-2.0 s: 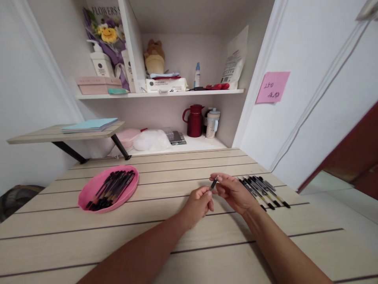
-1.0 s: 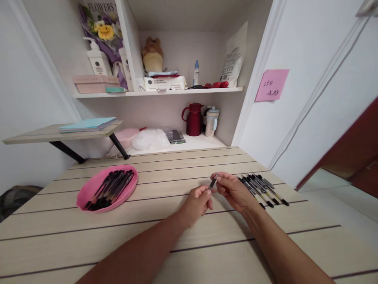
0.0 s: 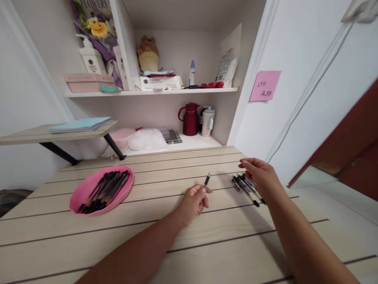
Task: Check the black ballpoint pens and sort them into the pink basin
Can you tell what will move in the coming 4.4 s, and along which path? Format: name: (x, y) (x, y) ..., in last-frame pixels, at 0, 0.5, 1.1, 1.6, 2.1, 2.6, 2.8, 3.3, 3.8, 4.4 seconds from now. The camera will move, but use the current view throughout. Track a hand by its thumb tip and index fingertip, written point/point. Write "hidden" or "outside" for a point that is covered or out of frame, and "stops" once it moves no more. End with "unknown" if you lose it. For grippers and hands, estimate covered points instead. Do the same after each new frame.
clear pen cap with black clip: hidden (226, 184) (219, 162) (210, 173) (209, 176) (210, 178) (211, 180) (210, 179) stops
right hand: (240, 163)/(240, 165) (230, 187)/(227, 182) (219, 165)/(221, 168) (209, 175)/(207, 170) (206, 179)/(206, 177) (215, 175)/(207, 171) (213, 177)/(211, 178) (212, 178)/(207, 176) (213, 175)/(206, 171) (213, 174)/(208, 171)

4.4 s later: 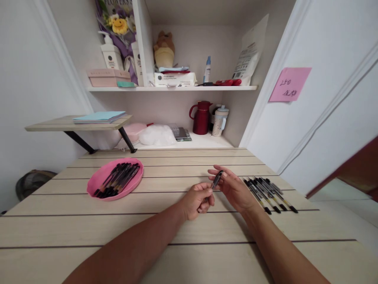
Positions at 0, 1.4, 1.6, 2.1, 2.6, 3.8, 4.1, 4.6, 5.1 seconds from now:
black ballpoint pen: (211, 189) (211, 194) (211, 191) (209, 188) (209, 187) (109, 173) hidden hidden hidden
black ballpoint pen: (257, 196) (257, 196) (257, 196) (257, 196) (257, 196) (257, 196) (257, 196) (256, 195) (220, 199)
left hand: (214, 190)/(218, 191) (215, 192)/(217, 197) (215, 192)/(214, 196) (211, 193)/(212, 191) (212, 190)/(214, 186) (112, 178)/(113, 179) (110, 178)/(112, 176) (135, 171)/(139, 166) (221, 194)/(221, 199)
right hand: (223, 174)/(217, 170) (217, 177)/(216, 180) (217, 176)/(216, 179) (215, 175)/(215, 180) (224, 173)/(219, 167) (211, 182)/(207, 181) (209, 183)/(205, 183) (255, 202)/(258, 207) (232, 211)/(236, 222)

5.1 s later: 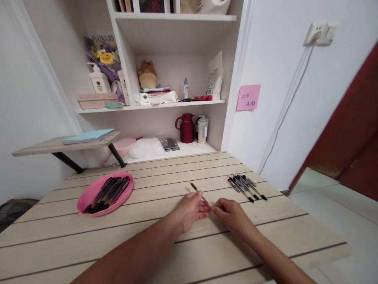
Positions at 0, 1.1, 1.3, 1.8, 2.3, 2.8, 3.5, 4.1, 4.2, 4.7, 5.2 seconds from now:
right hand: (213, 207)/(218, 217) (243, 193)/(242, 194) (242, 199)/(243, 202) (224, 188)/(226, 191) (205, 177)/(205, 181) (203, 181)/(206, 186) (204, 183)/(203, 186) (206, 180)/(203, 184) (204, 183)/(202, 184) stops

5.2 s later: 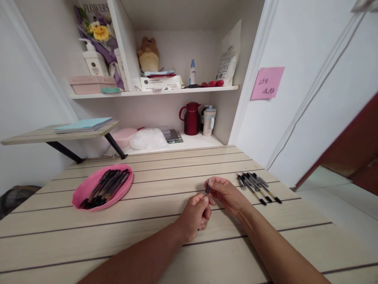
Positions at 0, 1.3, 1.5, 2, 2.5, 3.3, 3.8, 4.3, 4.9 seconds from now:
black ballpoint pen: (205, 200) (205, 202) (205, 201) (207, 200) (205, 199) (208, 200) (171, 177) (101, 180) hidden
clear pen cap with black clip: (240, 181) (224, 180) (219, 170) (216, 173) (211, 183) (214, 185) (176, 172) (103, 174) hidden
left hand: (209, 197)/(211, 204) (209, 199)/(212, 206) (210, 199)/(212, 206) (211, 199)/(214, 207) (210, 198)/(213, 203) (212, 200)/(216, 207) (171, 182)/(173, 182) (103, 181)/(104, 185) (117, 173)/(117, 172)
right hand: (209, 184)/(208, 187) (227, 185)/(224, 182) (218, 175)/(219, 176) (214, 176)/(216, 172) (210, 190)/(209, 181) (218, 183)/(214, 179) (226, 199)/(227, 203) unknown

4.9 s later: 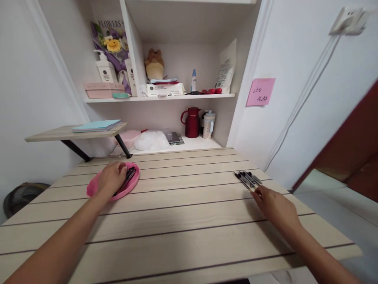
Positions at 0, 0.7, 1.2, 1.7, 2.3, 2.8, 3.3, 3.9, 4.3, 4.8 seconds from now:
black ballpoint pen: (250, 189) (208, 194) (207, 197) (208, 198) (212, 197) (213, 197) (214, 198) stops
left hand: (127, 168)/(127, 167) (211, 188)/(212, 193) (209, 190)/(211, 196) (210, 191)/(212, 197) (215, 194)/(217, 203) (216, 195)/(219, 205) (217, 197)/(220, 206) stops
right hand: (252, 195)/(256, 200) (229, 197)/(231, 204) (250, 185)/(253, 188) (257, 185)/(256, 187) (237, 179)/(235, 177) (221, 175)/(221, 176) (221, 179)/(221, 181) (224, 181)/(224, 182) (223, 183)/(224, 185) (223, 184)/(221, 185)

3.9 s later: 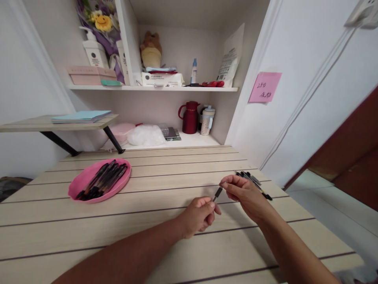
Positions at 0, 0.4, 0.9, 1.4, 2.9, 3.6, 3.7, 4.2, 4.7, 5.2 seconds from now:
black ballpoint pen: (213, 201) (213, 202) (213, 201) (212, 202) (211, 201) (193, 200) (192, 201) (193, 201) stops
clear pen cap with black clip: hidden hidden (240, 178) (240, 178) (240, 178) (240, 178) (240, 178) (222, 190) (209, 175) (196, 190)
left hand: (217, 203)/(219, 213) (217, 204)/(219, 213) (217, 203)/(219, 213) (216, 204)/(218, 213) (215, 203)/(218, 212) (195, 198)/(200, 208) (193, 199)/(198, 209) (195, 202)/(198, 212) (197, 204)/(200, 214) (196, 207)/(200, 213)
right hand: (223, 184)/(222, 184) (222, 185)/(222, 187) (222, 186)/(219, 187) (220, 187)/(221, 190) (220, 185)/(216, 184) (244, 180)/(243, 182) (246, 179)/(245, 180) (227, 191)/(226, 191) (212, 174)/(213, 169) (200, 188)/(199, 182)

